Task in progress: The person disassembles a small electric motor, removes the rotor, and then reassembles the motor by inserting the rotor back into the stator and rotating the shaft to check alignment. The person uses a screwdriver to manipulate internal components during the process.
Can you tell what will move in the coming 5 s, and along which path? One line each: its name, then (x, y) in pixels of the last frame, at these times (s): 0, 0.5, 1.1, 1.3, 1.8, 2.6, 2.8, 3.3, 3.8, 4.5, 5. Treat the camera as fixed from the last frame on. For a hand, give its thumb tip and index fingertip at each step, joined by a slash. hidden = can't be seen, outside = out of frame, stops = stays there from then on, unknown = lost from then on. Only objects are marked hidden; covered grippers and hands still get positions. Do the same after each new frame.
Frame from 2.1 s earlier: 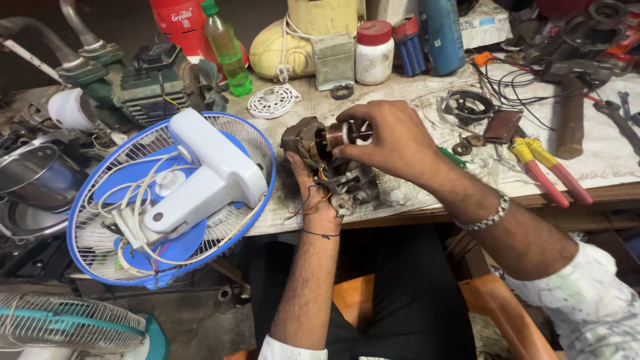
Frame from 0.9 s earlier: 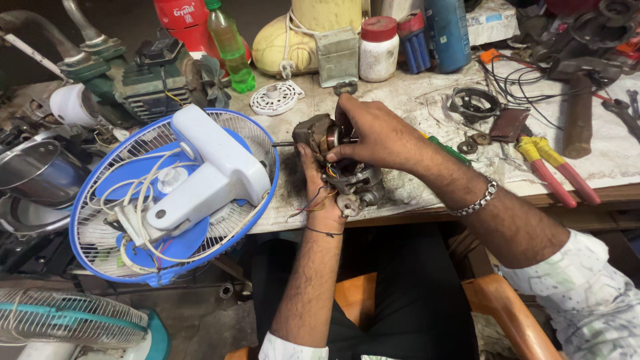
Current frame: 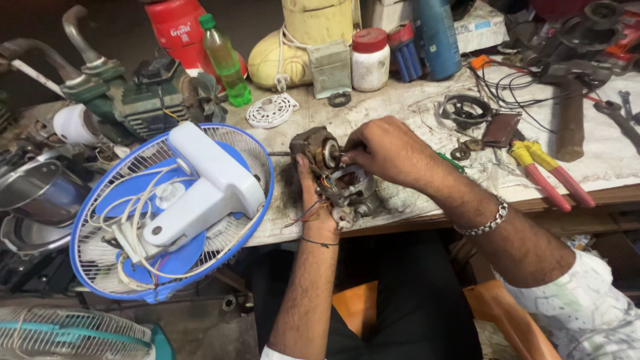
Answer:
brown motor stator with windings: (312, 150) (321, 149) (318, 150) (321, 146) (329, 154) (333, 159) (335, 158) (339, 159) (330, 182) (332, 178) (333, 184)
rotor with long steel shaft: (328, 153) (329, 152) (323, 152) (321, 148) (308, 150) (312, 157) (314, 159) (320, 160) (292, 161) (291, 143) (277, 146)
grey metal motor end housing: (351, 192) (351, 192) (356, 187) (360, 184) (377, 168) (378, 170) (376, 172) (376, 176) (371, 195) stops
left hand: (296, 155)/(331, 146) (309, 151)/(333, 144) (302, 154)/(332, 147) (310, 152)/(333, 141) (333, 156)/(328, 141) (345, 169)/(323, 146) (351, 170)/(320, 143) (360, 173)/(327, 141) (358, 178)/(319, 153) (367, 173)/(320, 140) (358, 172)/(313, 145)
right hand: (348, 160)/(350, 151) (345, 160)/(351, 152) (357, 213)/(379, 157) (348, 207)/(378, 161) (370, 202)/(380, 136) (372, 203)/(380, 132) (368, 204)/(375, 141) (379, 202)/(377, 138) (313, 167)/(305, 153) (316, 158)/(299, 136) (302, 158)/(290, 135)

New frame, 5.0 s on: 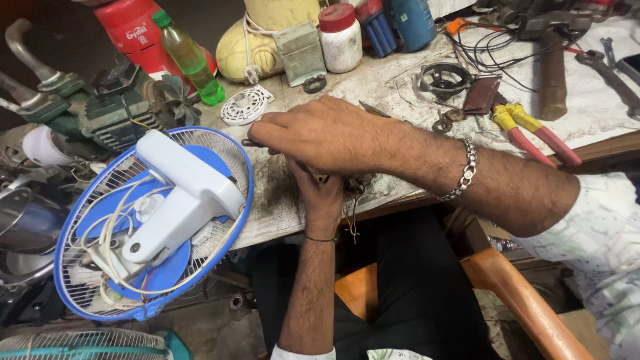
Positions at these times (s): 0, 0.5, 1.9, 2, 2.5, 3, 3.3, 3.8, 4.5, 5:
brown motor stator with windings: (320, 173) (316, 167) (340, 151) (340, 151) (350, 142) (359, 131) (360, 133) (359, 133) (371, 134) (369, 133)
rotor with long steel shaft: (253, 143) (257, 127) (329, 121) (330, 122) (348, 111) (363, 100) (363, 102) (360, 104) (380, 106) (376, 107)
grey metal motor end housing: (357, 183) (360, 181) (362, 170) (362, 170) (360, 169) (359, 162) (360, 164) (356, 164) (363, 163) (358, 159)
left hand: (344, 158)/(294, 136) (350, 159)/(293, 133) (386, 168)/(310, 124) (385, 169)/(309, 126) (384, 172)/(310, 124) (384, 171)/(346, 129) (383, 168)/(347, 127) (388, 164)/(345, 127) (394, 167)/(361, 127) (393, 167)/(364, 127)
right hand: (281, 152)/(265, 130) (280, 142)/(271, 118) (327, 103)/(320, 77) (329, 102)/(322, 78) (342, 89)/(346, 74) (352, 142)/(341, 91) (363, 162)/(336, 106) (365, 164)/(339, 110) stops

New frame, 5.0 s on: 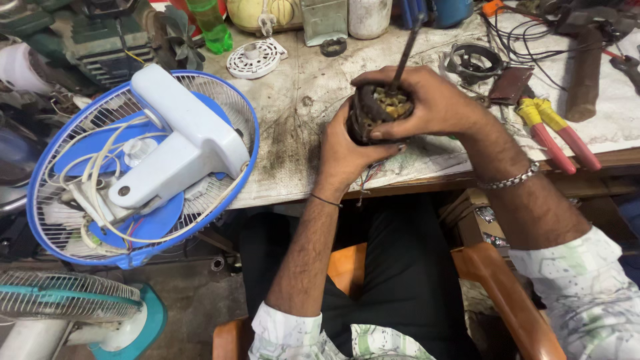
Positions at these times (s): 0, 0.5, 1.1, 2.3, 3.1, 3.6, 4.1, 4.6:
rotor with long steel shaft: (395, 82) (393, 80) (389, 76) (373, 84) (379, 82) (381, 86) (395, 78) (393, 79)
grey metal motor end housing: (366, 136) (369, 137) (368, 132) hidden (375, 145) (368, 144) stops
left hand: (401, 150)/(377, 103) (400, 146)/(372, 99) (400, 143)/(379, 106) (399, 143)/(345, 107) (406, 145)/(348, 104) (403, 140)/(350, 104) (402, 147)/(357, 95) (403, 146)/(358, 98)
right hand: (374, 141)/(358, 82) (380, 118)/(365, 72) (375, 128)/(359, 84) (402, 130)/(387, 73) (379, 50)/(370, 43) (379, 40)/(376, 40) (411, 38)/(396, 33) (401, 37)/(392, 33)

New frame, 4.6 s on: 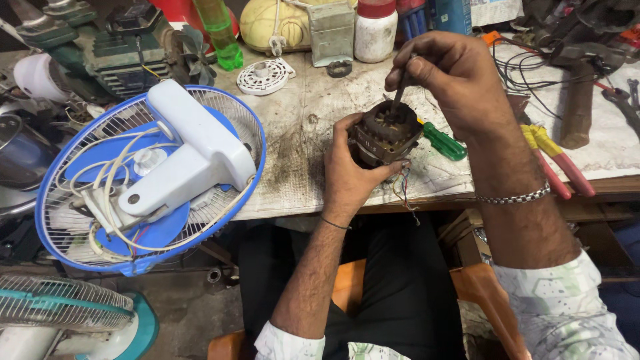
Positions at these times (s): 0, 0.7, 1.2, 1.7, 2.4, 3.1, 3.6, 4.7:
brown motor stator with windings: (387, 131) (387, 128) (387, 128) (387, 127) (385, 125) (373, 116) (385, 120) (387, 127)
rotor with long steel shaft: (396, 101) (395, 99) (396, 99) (398, 97) (393, 95) (376, 84) (396, 89) (401, 94)
grey metal motor end housing: (371, 158) (371, 155) (372, 154) (373, 153) (372, 152) (370, 141) (375, 148) (374, 152)
left hand: (403, 165)/(362, 117) (409, 163)/(359, 115) (409, 163)/(358, 116) (409, 163)/(358, 114) (405, 159)/(359, 113) (389, 142)/(347, 106) (399, 153)/(369, 120) (400, 156)/(365, 108)
right hand: (404, 63)/(396, 58) (394, 59)/(391, 53) (393, 58)/(403, 50) (404, 52)/(398, 44) (405, 47)/(404, 43) (385, 119)/(374, 95) (385, 137)/(367, 91) (420, 59)/(407, 52)

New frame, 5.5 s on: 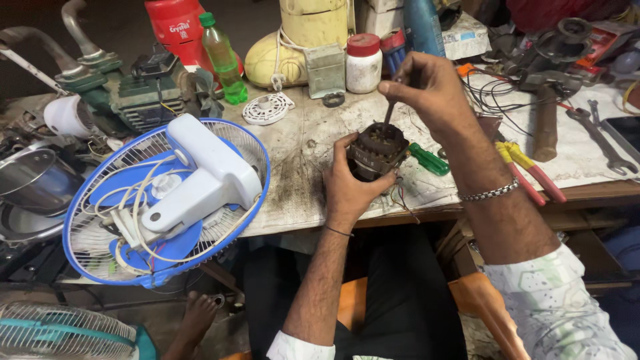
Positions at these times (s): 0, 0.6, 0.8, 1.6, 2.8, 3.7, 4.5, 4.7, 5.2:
rotor with long steel shaft: (387, 118) (384, 118) (384, 119) (383, 119) (379, 117) (374, 115) (384, 119) (381, 120) (379, 122)
right hand: (381, 89)/(390, 82) (381, 90)/(392, 82) (390, 91)/(381, 84) (377, 92)/(391, 85) (385, 81)/(377, 80) (380, 81)/(384, 76) (388, 80)/(376, 82) (378, 84)/(375, 85) (383, 91)/(373, 89)

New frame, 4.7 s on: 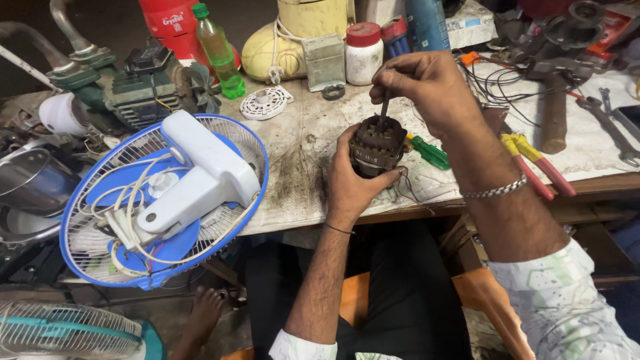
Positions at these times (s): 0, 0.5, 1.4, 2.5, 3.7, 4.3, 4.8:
brown motor stator with windings: (378, 143) (375, 145) (374, 155) (369, 168) (371, 170) (365, 170) (352, 175)
rotor with long steel shaft: (383, 113) (380, 116) (388, 135) (395, 149) (396, 151) (383, 160) (369, 168)
grey metal motor end housing: (370, 169) (372, 170) (369, 183) (365, 195) (368, 197) (363, 199) hidden
left hand: (402, 172)/(358, 127) (400, 173)/(356, 122) (393, 179)/(351, 130) (393, 193)/(347, 143) (395, 194)/(351, 145) (391, 196)/(343, 146) (382, 202)/(339, 152)
right hand: (379, 76)/(376, 76) (384, 83)/(374, 81) (410, 113)/(404, 106) (426, 134)/(415, 127) (425, 138)/(421, 136) (401, 169)/(397, 136) (375, 185)/(367, 153)

